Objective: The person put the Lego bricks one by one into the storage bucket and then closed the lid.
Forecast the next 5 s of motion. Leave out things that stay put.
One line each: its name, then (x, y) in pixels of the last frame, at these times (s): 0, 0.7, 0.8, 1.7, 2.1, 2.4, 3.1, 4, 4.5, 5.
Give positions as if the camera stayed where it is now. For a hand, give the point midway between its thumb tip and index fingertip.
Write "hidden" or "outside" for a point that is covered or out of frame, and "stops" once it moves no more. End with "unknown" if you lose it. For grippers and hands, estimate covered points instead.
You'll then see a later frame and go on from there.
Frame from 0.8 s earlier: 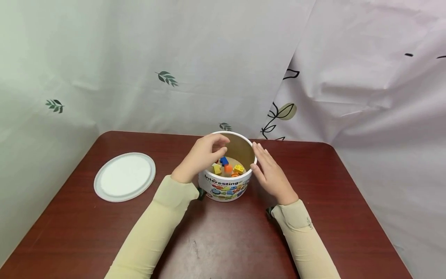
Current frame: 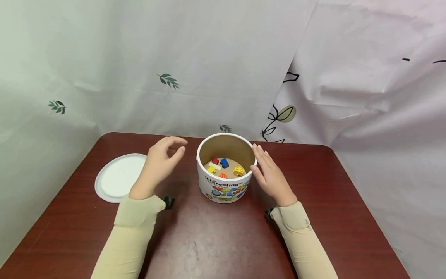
round white bucket lid: (125, 177) (125, 177) (125, 177) (127, 178) (128, 177) (133, 178) (154, 183) (165, 179) (159, 172) (173, 164)
left hand: (181, 146) (140, 153) (133, 153) (86, 181) (88, 185) (94, 183) (121, 177) (134, 166) (125, 155) (136, 146)
right hand: (250, 158) (249, 157) (250, 157) (249, 156) (249, 157) (250, 158) (192, 211) (177, 193) (179, 187) (207, 166)

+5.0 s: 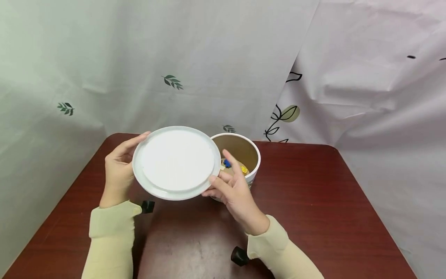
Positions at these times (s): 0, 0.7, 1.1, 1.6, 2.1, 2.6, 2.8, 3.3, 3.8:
round white bucket lid: (177, 163) (197, 154) (210, 148) (227, 133) (231, 148) (230, 151) (230, 152) stops
left hand: (142, 146) (161, 143) (174, 141) (188, 134) (197, 135) (204, 137) (203, 138) (204, 141) (211, 149)
right hand: (210, 166) (233, 153) (249, 149) (261, 143) (258, 145) (252, 153) (251, 155) (254, 148) (244, 148)

